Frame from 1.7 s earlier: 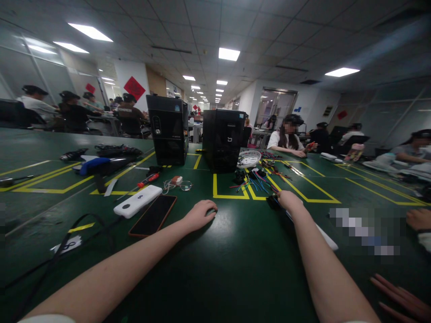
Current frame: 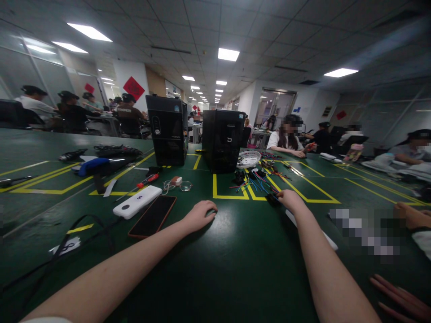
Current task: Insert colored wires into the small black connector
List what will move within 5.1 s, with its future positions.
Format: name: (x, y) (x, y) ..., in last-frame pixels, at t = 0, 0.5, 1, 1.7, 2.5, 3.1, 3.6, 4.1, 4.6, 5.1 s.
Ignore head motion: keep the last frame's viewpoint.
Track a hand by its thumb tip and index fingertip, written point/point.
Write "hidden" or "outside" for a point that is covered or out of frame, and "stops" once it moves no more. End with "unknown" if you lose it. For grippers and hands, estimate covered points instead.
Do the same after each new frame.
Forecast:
small black connector: (272, 199) (234, 205) (216, 215) (214, 213) (212, 212) (209, 211) (212, 212) stops
bunch of short colored wires: (273, 188) (246, 196) (251, 215) (249, 216) (247, 217) (244, 217) (248, 217) (247, 212) (248, 209) (248, 208)
left hand: (215, 214)/(218, 212) (216, 207)/(218, 198) (213, 202)/(217, 196) (212, 202)/(218, 200) (210, 203)/(216, 202) (207, 204)/(213, 203) (210, 203)/(216, 204) (211, 203)/(217, 202) (217, 215)/(219, 207) (218, 215)/(219, 207)
right hand: (280, 200)/(276, 199) (243, 203)/(237, 202) (224, 212)/(217, 211) (218, 213)/(217, 212) (214, 216)/(214, 211) (213, 215)/(212, 210) (217, 214)/(215, 210) stops

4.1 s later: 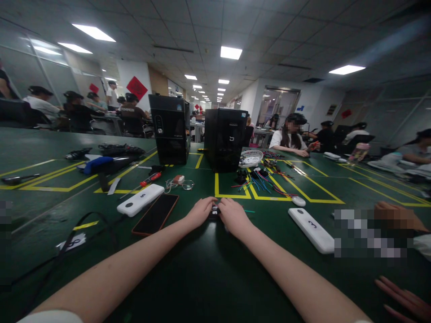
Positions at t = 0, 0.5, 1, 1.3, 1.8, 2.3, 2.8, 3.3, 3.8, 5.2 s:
left hand: (213, 202)/(219, 201) (219, 214)/(221, 206) (220, 214)/(221, 206) (219, 215)/(220, 206) (219, 215)/(220, 206) (219, 213)/(221, 206) (219, 214)/(221, 206) (222, 220)/(223, 210) stops

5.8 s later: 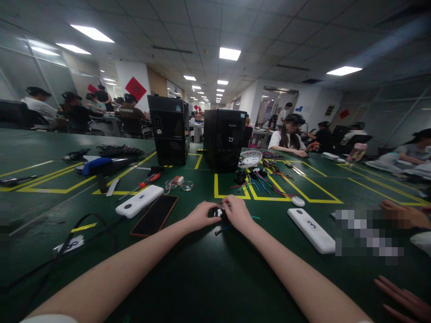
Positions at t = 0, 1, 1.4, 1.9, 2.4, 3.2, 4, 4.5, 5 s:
small black connector: (217, 214) (217, 209) (217, 209) (219, 209) (217, 208) (217, 210) (218, 212) (242, 207) (279, 202)
bunch of short colored wires: (222, 229) (222, 229) (222, 229) (222, 229) (220, 224) (219, 227) (223, 213) (246, 206) (281, 200)
right hand: (224, 204)/(222, 204) (227, 208)/(225, 207) (225, 207)/(224, 209) (227, 202)/(226, 205) (222, 218)/(217, 220) (229, 227)/(227, 225) (223, 217)/(221, 208) (245, 213)/(249, 208) (276, 204)/(282, 204)

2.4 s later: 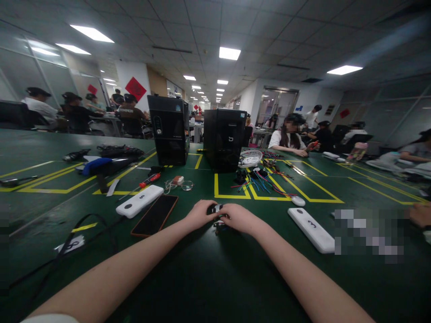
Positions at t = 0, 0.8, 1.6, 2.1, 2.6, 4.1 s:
small black connector: (217, 208) (217, 210) (218, 212) (242, 207) (279, 202) (280, 204)
bunch of short colored wires: (220, 224) (219, 228) (223, 213) (246, 206) (282, 200) hidden
right hand: (222, 218)/(217, 220) (229, 227)/(227, 225) (223, 217)/(221, 208) (245, 213)/(249, 208) (276, 204)/(282, 203) (285, 198)/(283, 195)

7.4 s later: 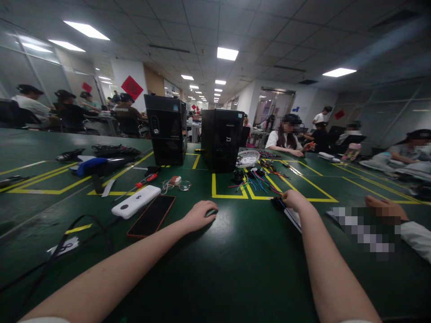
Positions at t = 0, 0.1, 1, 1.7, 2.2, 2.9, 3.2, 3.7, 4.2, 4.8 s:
small black connector: (277, 203) (277, 203) (277, 203) (275, 200) (244, 204) (213, 213) (212, 209) (213, 209) (211, 207) (209, 208)
bunch of short colored wires: (294, 217) (294, 217) (278, 194) (276, 192) (252, 191) (245, 208) (243, 203) (246, 203) (243, 205) (241, 206)
right hand: (285, 203)/(283, 205) (285, 202)/(281, 202) (285, 193)/(284, 194) (283, 198)/(279, 195) (250, 199)/(243, 198) (214, 218)/(215, 210) (214, 213)/(212, 202) (217, 213)/(215, 205) (217, 211)/(214, 208) (212, 215)/(210, 205)

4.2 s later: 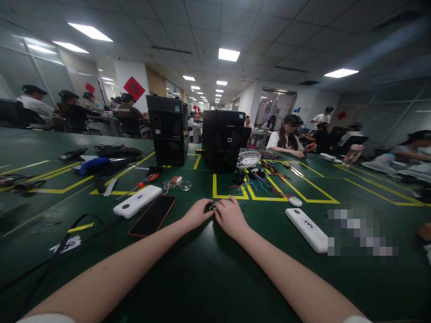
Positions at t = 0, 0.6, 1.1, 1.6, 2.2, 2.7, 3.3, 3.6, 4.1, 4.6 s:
bunch of short colored wires: (241, 205) (239, 207) (238, 206) (240, 206) (243, 208) (242, 206) (220, 214) (220, 214) (241, 209) (244, 212)
right hand: (216, 211)/(213, 208) (211, 215)/(209, 206) (208, 218)/(205, 206) (214, 212)/(209, 205) (219, 209)/(215, 209) (220, 206)/(218, 206) (224, 206)/(222, 205) (224, 205)/(222, 206) (219, 213)/(217, 211) (220, 208)/(217, 206)

